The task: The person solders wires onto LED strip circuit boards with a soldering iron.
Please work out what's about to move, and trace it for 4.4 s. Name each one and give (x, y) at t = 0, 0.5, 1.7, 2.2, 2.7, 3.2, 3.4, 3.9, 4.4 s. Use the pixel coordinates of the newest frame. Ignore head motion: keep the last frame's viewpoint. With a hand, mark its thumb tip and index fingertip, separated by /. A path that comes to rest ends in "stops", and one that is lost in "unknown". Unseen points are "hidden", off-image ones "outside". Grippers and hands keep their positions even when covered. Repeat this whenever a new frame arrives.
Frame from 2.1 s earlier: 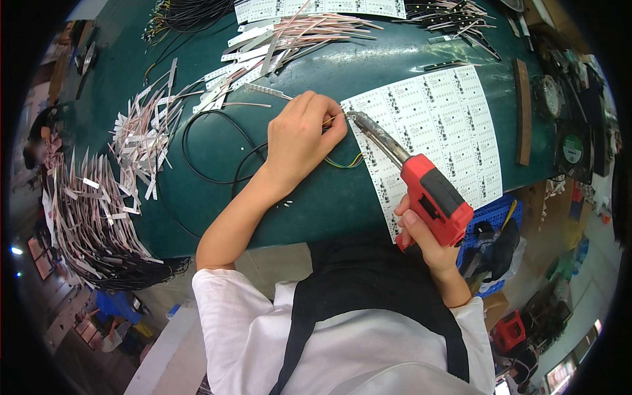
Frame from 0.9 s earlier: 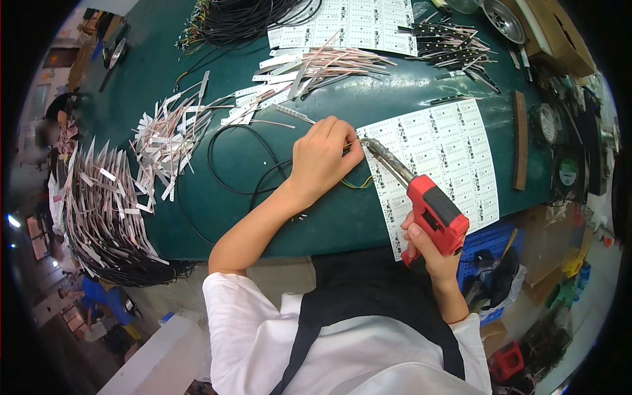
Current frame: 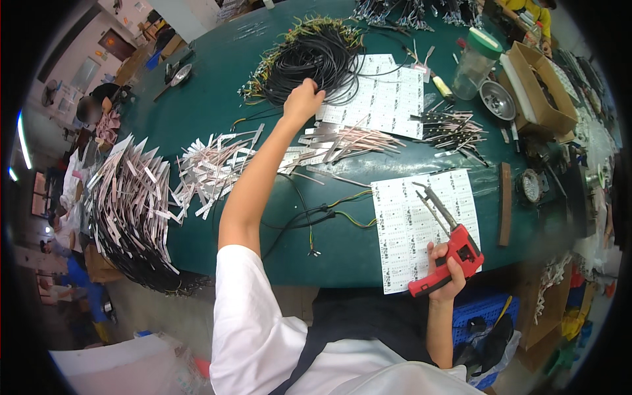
red soldering gun: (458, 245) (459, 247) (442, 295) (428, 308) (423, 309) (432, 310) (429, 311) stops
black cable with colored leads: (308, 81) (233, 74) (242, 264) stops
left hand: (320, 88)/(316, 87) (189, 57)/(196, 58) (369, 238)/(367, 233) (372, 249)/(369, 248) (372, 245)/(369, 246) (373, 248)/(371, 248) stops
right hand: (452, 260)/(447, 242) (451, 260)/(447, 242) (427, 310)/(438, 272) (412, 322)/(421, 291) (409, 320)/(417, 291) (416, 321)/(425, 291) (414, 323)/(423, 293) stops

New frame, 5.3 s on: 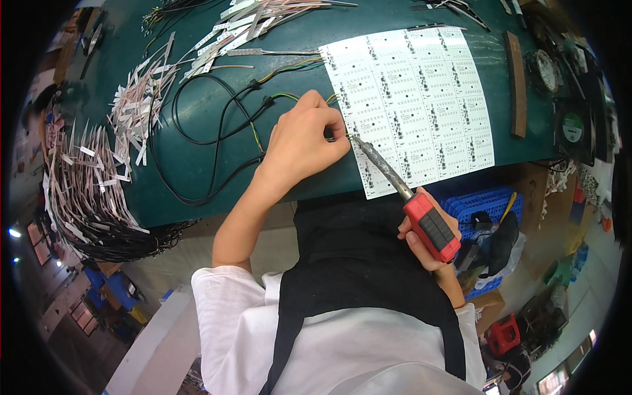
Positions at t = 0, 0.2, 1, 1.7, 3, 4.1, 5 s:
red soldering gun: (424, 215) (427, 214) (461, 179) (451, 157) (466, 166) (449, 227) (422, 234)
white circuit board panel: (412, 106) (412, 106) (406, 104) (404, 91) (408, 91) (407, 96) (407, 96)
black cable with colored leads: hidden hidden hidden outside (144, 155) (166, 183) (168, 178)
left hand: (338, 139)/(332, 134) (338, 139)/(332, 134) (332, 135)/(326, 132) outside (143, 181)/(147, 175) (335, 156)/(332, 153) (335, 159)/(332, 157)
right hand: (409, 230)/(415, 191) (411, 231)/(417, 192) (442, 202)/(447, 143) (434, 181)/(442, 133) (451, 188)/(449, 151) (429, 248)/(436, 199) (406, 250)/(412, 210)

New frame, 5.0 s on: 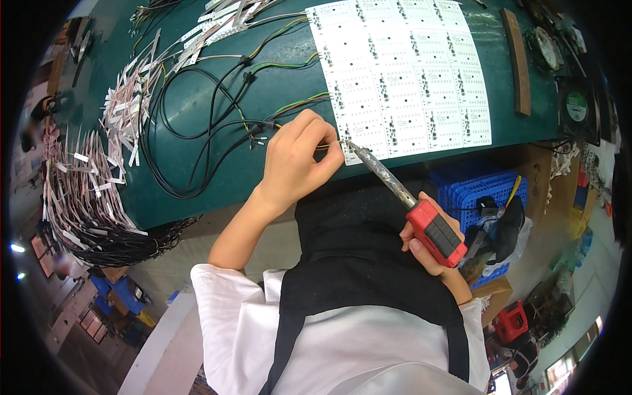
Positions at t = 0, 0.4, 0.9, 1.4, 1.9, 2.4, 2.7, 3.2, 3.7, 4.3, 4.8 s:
red soldering gun: (428, 221) (426, 220) (423, 219) (428, 221) (425, 222) (434, 221) (427, 217) (422, 216) (428, 218) (424, 218) (506, 146)
right hand: (412, 239)/(416, 195) (411, 236)/(415, 194) (409, 233)/(413, 194) (413, 238)/(418, 193) (409, 238)/(413, 195) (414, 238)/(420, 193) (410, 235)/(415, 190) (406, 233)/(411, 190) (411, 237)/(417, 192) (410, 236)/(415, 193) (493, 177)/(484, 139)

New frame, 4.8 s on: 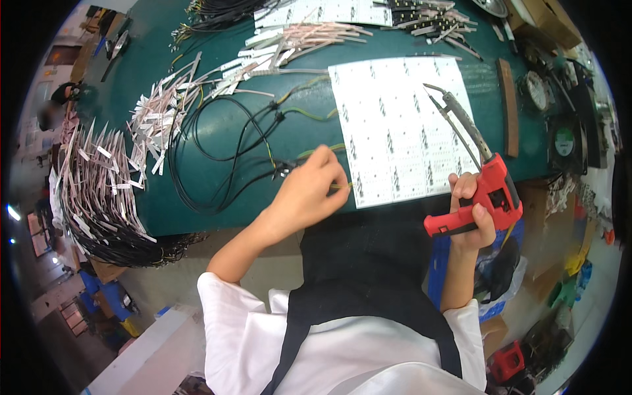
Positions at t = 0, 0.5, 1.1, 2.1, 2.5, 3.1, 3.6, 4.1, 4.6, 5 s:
red soldering gun: (490, 183) (476, 173) (474, 174) (422, 171) (417, 176) (405, 183) (414, 174) (409, 177) (463, 168) (471, 150)
white circuit board panel: (405, 128) (404, 143) (403, 144) (398, 129) stops
black cable with colored leads: (177, 188) (172, 171) stops
white LED strip with wires: hidden hidden (253, 42) (262, 83) (264, 84) (263, 85) (260, 91) hidden hidden hidden
left hand: (345, 190)/(338, 186) (305, 106)/(309, 99) (321, 52)/(317, 49) (323, 116)/(325, 111) stops
right hand: (478, 209)/(472, 178) (468, 197)/(464, 151) (467, 199)/(460, 165) (402, 196)/(400, 173) (397, 203)/(393, 180) (385, 207)/(391, 167) (392, 202)/(394, 170) (386, 202)/(393, 163) (447, 195)/(440, 166) (464, 173)/(453, 144)

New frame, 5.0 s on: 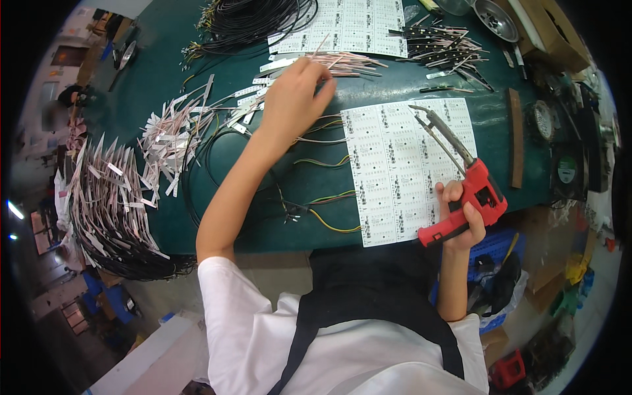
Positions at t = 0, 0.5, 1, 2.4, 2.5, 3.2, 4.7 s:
red soldering gun: (477, 186) (475, 185) (436, 232) (416, 242) (416, 242) (462, 233) (413, 223)
white LED strip with wires: (269, 82) (249, 99) (277, 163) (277, 163) (277, 163) (280, 188) (280, 188)
left hand: (333, 85)/(326, 83) (317, 76)/(311, 74) (339, 169)/(339, 162) (339, 176)/(333, 174) (338, 176)/(333, 173) (341, 133)/(341, 129) (339, 151)/(333, 147)
right hand: (469, 208)/(460, 179) (468, 207)/(460, 177) (422, 254)/(423, 215) (400, 259)/(406, 221) (400, 260)/(406, 221) (441, 251)/(458, 203) (391, 242)/(398, 205)

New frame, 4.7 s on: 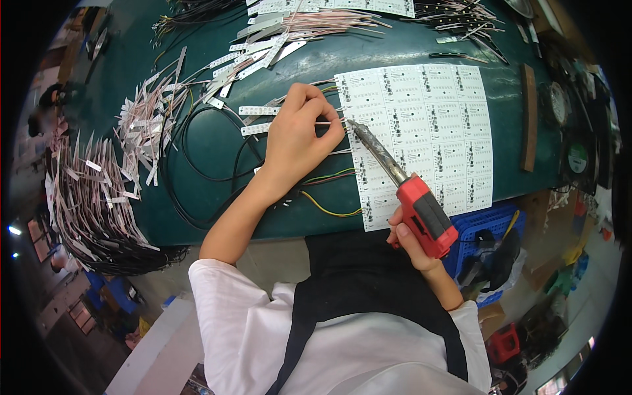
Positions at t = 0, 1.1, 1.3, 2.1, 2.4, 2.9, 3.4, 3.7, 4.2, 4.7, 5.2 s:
red soldering gun: (420, 205) (436, 203) (465, 206) (468, 231) (452, 231) (428, 235) (427, 237) (424, 236) (486, 197) (509, 140) (510, 144)
white LED strip with wires: hidden hidden hidden (286, 12) (241, 125) (265, 182) (264, 182) (266, 185) (264, 172) (283, 147) (288, 140)
left hand: (336, 124)/(328, 119) (336, 123)/(328, 120) (333, 123)/(326, 120) outside (334, 113)/(336, 103) (336, 166)/(345, 161) (336, 166)/(343, 161) (337, 169)/(345, 164) (338, 161)/(335, 160) (358, 149)/(349, 149) (356, 145)/(349, 143)
right hand: (396, 226)/(403, 185) (408, 227)/(420, 177) (443, 227)/(460, 174) (443, 250)/(454, 205) (431, 254)/(445, 200) (409, 253)/(415, 211) (408, 253)/(415, 212) (407, 251)/(414, 211) (472, 218)/(469, 178) (503, 153)/(495, 123) (504, 152)/(502, 115)

